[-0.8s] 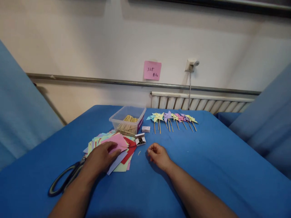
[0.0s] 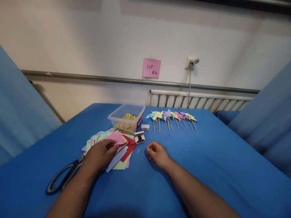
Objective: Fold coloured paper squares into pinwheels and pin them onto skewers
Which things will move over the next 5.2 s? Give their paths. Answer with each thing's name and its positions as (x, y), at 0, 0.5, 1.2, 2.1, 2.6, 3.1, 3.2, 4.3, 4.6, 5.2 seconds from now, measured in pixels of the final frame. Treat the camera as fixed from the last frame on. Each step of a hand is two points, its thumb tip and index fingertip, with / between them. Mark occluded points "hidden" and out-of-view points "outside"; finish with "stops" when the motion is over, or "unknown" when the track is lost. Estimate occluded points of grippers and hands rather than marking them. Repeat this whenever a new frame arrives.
pink paper square: (115, 139) (109, 133) (152, 142) (152, 145) (157, 139) (155, 140) (154, 140) (146, 138) (147, 138) (148, 139)
left hand: (119, 146)/(118, 146) (106, 138)/(106, 136) (150, 137)/(147, 140) (152, 139)/(146, 144) (148, 137)/(152, 136) (151, 140)/(152, 138) (149, 139)/(150, 137) (145, 137)/(146, 132) (148, 138)/(149, 135) (151, 141)/(151, 137)
right hand: (146, 149)/(148, 151) (145, 149)/(148, 151) (163, 132)/(156, 137) (153, 140)/(154, 142) (159, 135)/(158, 135) (158, 136)/(158, 136) (157, 138)/(157, 137) (155, 149)/(151, 138) (151, 145)/(150, 146) (152, 144)/(154, 148)

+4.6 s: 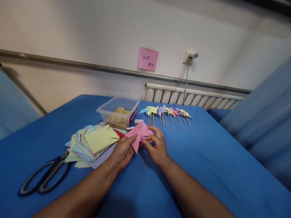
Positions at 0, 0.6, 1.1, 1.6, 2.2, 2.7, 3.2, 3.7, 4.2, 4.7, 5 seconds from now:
pink paper square: (139, 134) (141, 136) (140, 136) (139, 136) (138, 135) (111, 133) (109, 134) (107, 135) stops
purple paper pinwheel: (162, 110) (162, 110) (162, 110) (162, 110) (162, 110) (162, 110) (162, 105) (136, 135) (143, 145) (144, 146) (144, 143)
wooden skewer: (163, 120) hidden hidden hidden hidden hidden hidden hidden hidden (166, 118) (162, 126)
left hand: (140, 135)/(141, 131) (144, 137)/(145, 133) (146, 141)/(146, 136) (144, 139)/(143, 135) (142, 138)/(142, 135) (107, 130)/(108, 130) (124, 131)/(125, 126) (140, 135)/(141, 137) (142, 146)/(142, 146) (142, 146)/(144, 144) (144, 143)/(143, 139)
right hand: (143, 141)/(143, 142) (145, 141)/(147, 145) (144, 141)/(147, 145) (142, 141)/(146, 145) (142, 140)/(144, 145) (164, 122)/(161, 119) (168, 115)/(164, 110) (153, 153)/(143, 144) (163, 122)/(163, 119) (163, 125)/(163, 126) (159, 135)/(156, 134)

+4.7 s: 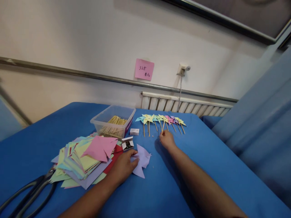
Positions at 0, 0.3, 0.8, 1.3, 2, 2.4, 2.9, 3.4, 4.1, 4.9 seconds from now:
purple paper pinwheel: (141, 159) (142, 156) (144, 155) (145, 157) (144, 154) (143, 156) (146, 157) (146, 157) (145, 157) (148, 171)
wooden skewer: (163, 128) (159, 137) (155, 162) (153, 172) stops
left hand: (140, 159)/(141, 156) (141, 156)/(140, 151) (143, 155)/(141, 150) (143, 153)/(143, 149) (143, 152)/(144, 149) (144, 154)/(145, 150) (146, 158)/(148, 154) (148, 159)/(148, 155) (145, 159)/(145, 159) (146, 170)/(150, 162)
right hand: (160, 135)/(160, 135) (156, 145)/(153, 145) (158, 155)/(155, 149) (152, 155)/(154, 157) (152, 156)/(153, 150) (147, 164)/(147, 163) (149, 158)/(151, 163) (148, 159)/(151, 163) (159, 150)/(158, 147) (149, 172)/(147, 161)

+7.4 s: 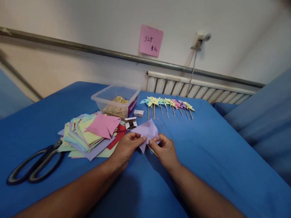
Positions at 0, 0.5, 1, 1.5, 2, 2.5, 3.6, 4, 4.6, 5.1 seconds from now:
purple paper pinwheel: (146, 134) (147, 134) (147, 134) (147, 144) (149, 146) (150, 140) (147, 138) (148, 138) (148, 138) (148, 151)
left hand: (147, 137)/(143, 139) (149, 137)/(143, 141) (149, 138)/(142, 142) (147, 146)/(148, 138) (148, 148)/(148, 140) (151, 140)/(151, 136) (149, 138)/(148, 136) (149, 139)/(148, 137) (149, 139)/(147, 137) (149, 149)/(149, 140)
right hand: (150, 141)/(153, 145) (149, 141)/(153, 146) (149, 141)/(153, 146) (161, 133)/(154, 136) (147, 144)/(152, 139) (152, 137)/(156, 134) (150, 140)/(153, 145) (150, 140)/(153, 145) (148, 141)/(152, 147) (149, 148)/(149, 139)

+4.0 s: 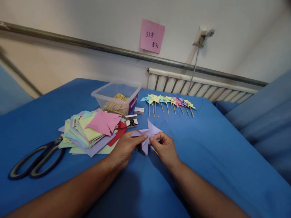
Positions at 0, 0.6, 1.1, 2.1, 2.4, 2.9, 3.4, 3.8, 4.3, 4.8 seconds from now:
purple paper pinwheel: (148, 135) (148, 135) (148, 148) (146, 133) (145, 132) (147, 133) (149, 136) stops
left hand: (150, 137)/(148, 134) (149, 136)/(147, 135) (150, 147)/(149, 137) (145, 132)/(145, 130) (144, 132)/(144, 130) (146, 133)/(144, 135) (149, 136)/(145, 139) (150, 136)/(145, 140) stops
right hand: (150, 138)/(153, 143) (149, 139)/(152, 144) (149, 145)/(150, 136) (157, 133)/(162, 122) (151, 141)/(150, 138) (152, 136)/(153, 138) (152, 135)/(155, 141) (152, 137)/(155, 142) (153, 137)/(155, 142) (153, 138)/(156, 143)

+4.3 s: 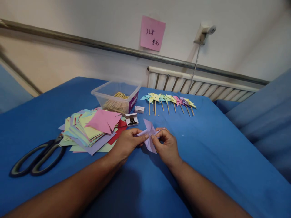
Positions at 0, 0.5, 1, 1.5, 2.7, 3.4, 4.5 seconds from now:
purple paper pinwheel: (150, 134) (150, 135) (150, 135) (150, 135) (149, 141) (141, 128) (142, 129)
left hand: (151, 135)/(146, 139) (152, 136)/(147, 139) (151, 136)/(147, 139) (151, 136)/(147, 138) (150, 141)/(146, 140) (142, 129)/(136, 132) (143, 130)/(139, 132)
right hand: (153, 136)/(155, 141) (154, 137)/(156, 141) (153, 137)/(155, 140) (152, 137)/(154, 140) (150, 138)/(152, 129) (159, 116)/(157, 116) (162, 116)/(162, 116)

